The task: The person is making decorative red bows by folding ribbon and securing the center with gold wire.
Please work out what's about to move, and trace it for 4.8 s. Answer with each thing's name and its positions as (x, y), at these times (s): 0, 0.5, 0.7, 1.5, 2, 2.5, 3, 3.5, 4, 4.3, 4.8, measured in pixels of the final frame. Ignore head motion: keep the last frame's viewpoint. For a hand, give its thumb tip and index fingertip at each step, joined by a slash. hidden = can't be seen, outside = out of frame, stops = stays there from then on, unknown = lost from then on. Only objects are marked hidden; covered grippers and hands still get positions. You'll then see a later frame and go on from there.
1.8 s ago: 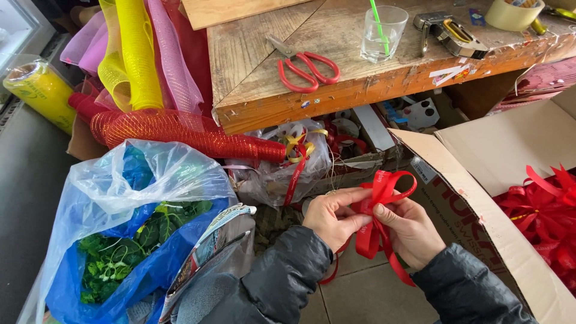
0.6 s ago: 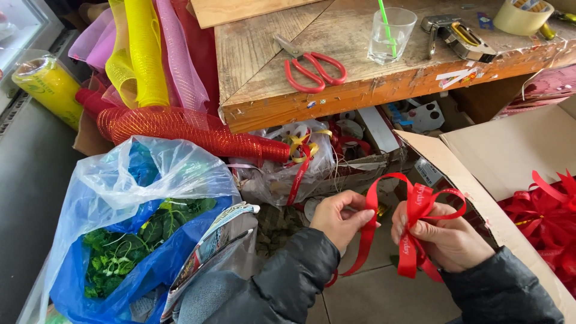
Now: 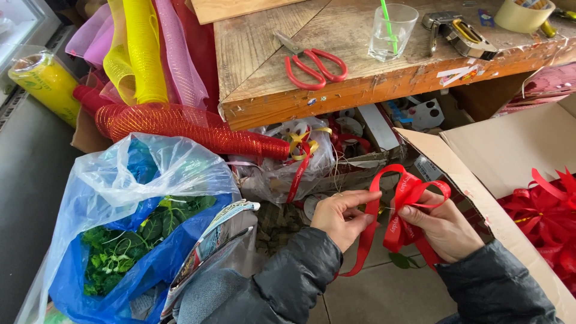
red ribbon bow: (402, 207) (391, 207) (389, 207) (393, 206) (386, 208) (401, 196) outside (351, 263) (351, 313) (363, 222) (392, 212)
left hand: (370, 218)/(379, 195) (371, 221)/(379, 197) (372, 220)/(375, 195) (378, 219)/(374, 191) (378, 218)/(375, 194) (368, 219)/(361, 178) (290, 200)/(301, 181) (370, 163)/(362, 174) (398, 262)/(385, 274) (356, 193)/(361, 192) (356, 209)/(357, 199)
right hand: (401, 208)/(392, 205) (386, 205)/(378, 212) (384, 209)/(381, 203) (386, 203)/(384, 194) (373, 210)/(371, 199) (393, 193)/(396, 195) (566, 161)/(564, 161) (351, 291)/(350, 279) (343, 317)/(325, 308) (366, 234)/(355, 230) (385, 209)/(376, 208)

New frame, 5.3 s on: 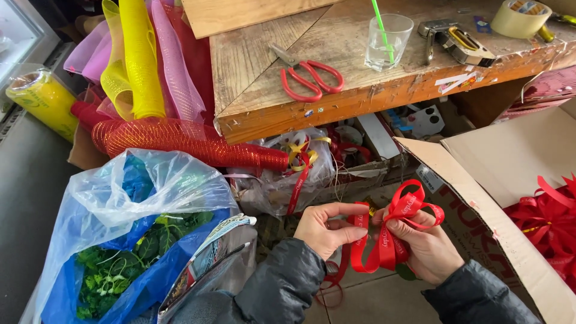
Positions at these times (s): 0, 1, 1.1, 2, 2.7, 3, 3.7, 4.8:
red ribbon bow: (396, 225) (387, 223) (387, 223) (405, 234) (397, 231) (394, 230) (388, 230) (435, 187)
left hand: (365, 232)/(367, 210) (361, 231)/(366, 206) (359, 231)/(366, 207) (369, 235)/(363, 211) (359, 231)/(366, 221) (361, 236)/(368, 217) (363, 235)/(366, 209) (358, 229)/(348, 192)
right hand: (391, 219)/(382, 216) (382, 217)/(379, 221) (381, 217)/(379, 224) (398, 235)/(392, 234) (390, 226)/(382, 227) (387, 227)/(380, 227) (380, 225)/(372, 222) (425, 195)/(412, 187)

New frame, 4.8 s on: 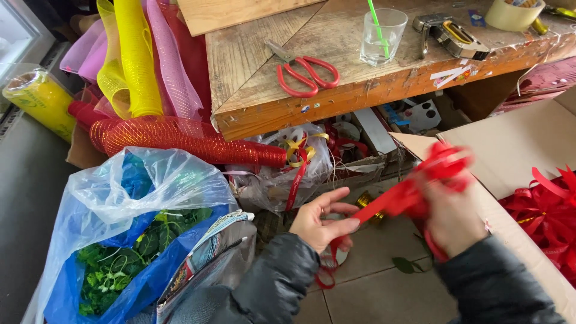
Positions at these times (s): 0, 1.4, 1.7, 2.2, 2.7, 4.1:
red ribbon bow: (432, 180) (378, 251) (370, 278) (356, 245) (389, 219) (381, 223)
right hand: (423, 188)/(410, 180) (364, 262)/(361, 263) (357, 284)/(361, 283) (355, 252)/(344, 255) (383, 215)/(378, 213) (380, 218)/(378, 218)

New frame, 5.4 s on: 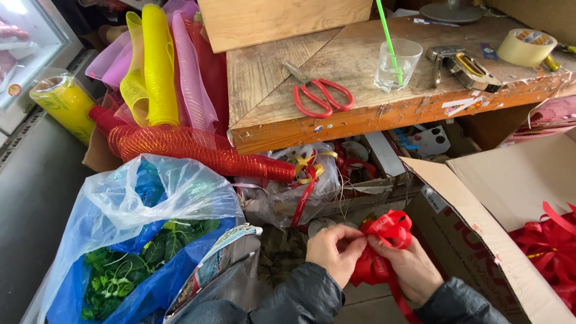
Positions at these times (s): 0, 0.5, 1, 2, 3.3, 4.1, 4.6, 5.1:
red ribbon bow: (380, 243) (377, 243) (376, 240) (378, 235) (298, 189) (240, 171) (251, 168) (259, 172)
red-handled scissors: (317, 92) (317, 92) (317, 92) (317, 92) (317, 92) (317, 92) (328, 112) (405, 297)
piece of gold wire: hidden hidden hidden hidden (330, 180) (340, 197) (346, 209) (346, 209)
left hand: (364, 240)/(364, 238) (377, 247)/(360, 241) (361, 238)/(357, 238) (368, 243)/(365, 237) (299, 194)/(290, 192) (242, 177)/(244, 175) (252, 177)/(251, 174) (260, 182)/(252, 178)
right hand: (373, 234)/(369, 234) (370, 239)/(372, 239) (366, 239)/(364, 229) (373, 237)/(372, 223) (378, 202)/(370, 195) (351, 124)/(349, 120) (324, 127)/(329, 99) (411, 300)/(392, 289)

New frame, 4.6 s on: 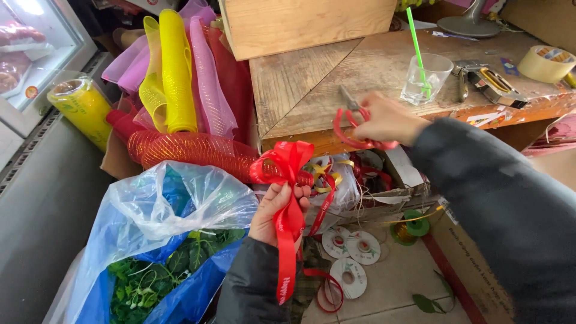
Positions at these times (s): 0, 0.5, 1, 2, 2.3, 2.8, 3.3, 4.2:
red ribbon bow: (286, 180) (294, 185) (291, 183) (318, 188) (349, 212) (398, 246) (392, 238) (404, 238)
red-handled scissors: (360, 124) (432, 311) (426, 274) (350, 109) stops
piece of gold wire: (419, 217) (419, 217) (419, 217) (414, 226) (427, 227) (458, 282) (426, 253) (448, 256)
left hand: (288, 190)/(286, 187) (295, 194)/(287, 191) (291, 195)/(285, 189) (318, 198)/(315, 195) (347, 214)/(345, 212) (397, 251)/(387, 241) (398, 240)/(384, 230) (387, 244)/(384, 236)
right hand: (356, 139)/(360, 112) (438, 315)/(417, 303) (435, 262)/(406, 256) (386, 239)/(390, 227) (443, 241)/(435, 236) (397, 246)/(404, 256) (403, 248)/(397, 242) (413, 257)/(409, 252)

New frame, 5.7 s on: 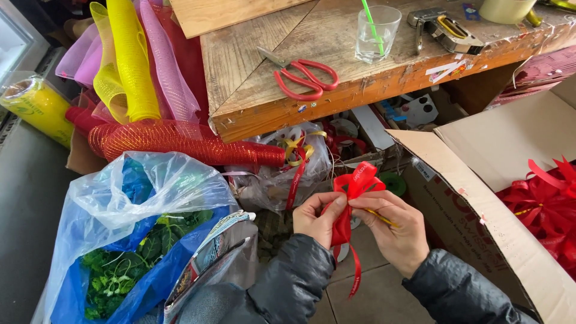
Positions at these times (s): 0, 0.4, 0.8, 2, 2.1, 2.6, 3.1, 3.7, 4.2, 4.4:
red ribbon bow: (349, 198) (353, 201) (353, 213) (357, 238) (359, 238) (365, 230) (369, 217) (361, 198) (358, 206) (359, 203)
piece of gold wire: (376, 215) (383, 205) (384, 210) (380, 191) (379, 191) (379, 189) (387, 189) (374, 201) (358, 209) (360, 208)
left hand: (344, 199)/(343, 196) (350, 205)/(348, 190) (355, 214)/(357, 202) (365, 223)/(369, 212) (367, 222)/(371, 213) (365, 218)/(371, 211) (373, 222)/(375, 218) (361, 214)/(357, 224) (357, 214)/(354, 212) (355, 217)/(355, 221)
right hand: (353, 213)/(351, 204) (367, 205)/(360, 201) (363, 211)/(357, 206) (367, 208)/(369, 207) (367, 207)/(368, 207) (369, 203)/(368, 204) (380, 191)/(392, 204) (380, 192)/(382, 205) (363, 212)/(362, 208) (367, 209)/(368, 210)

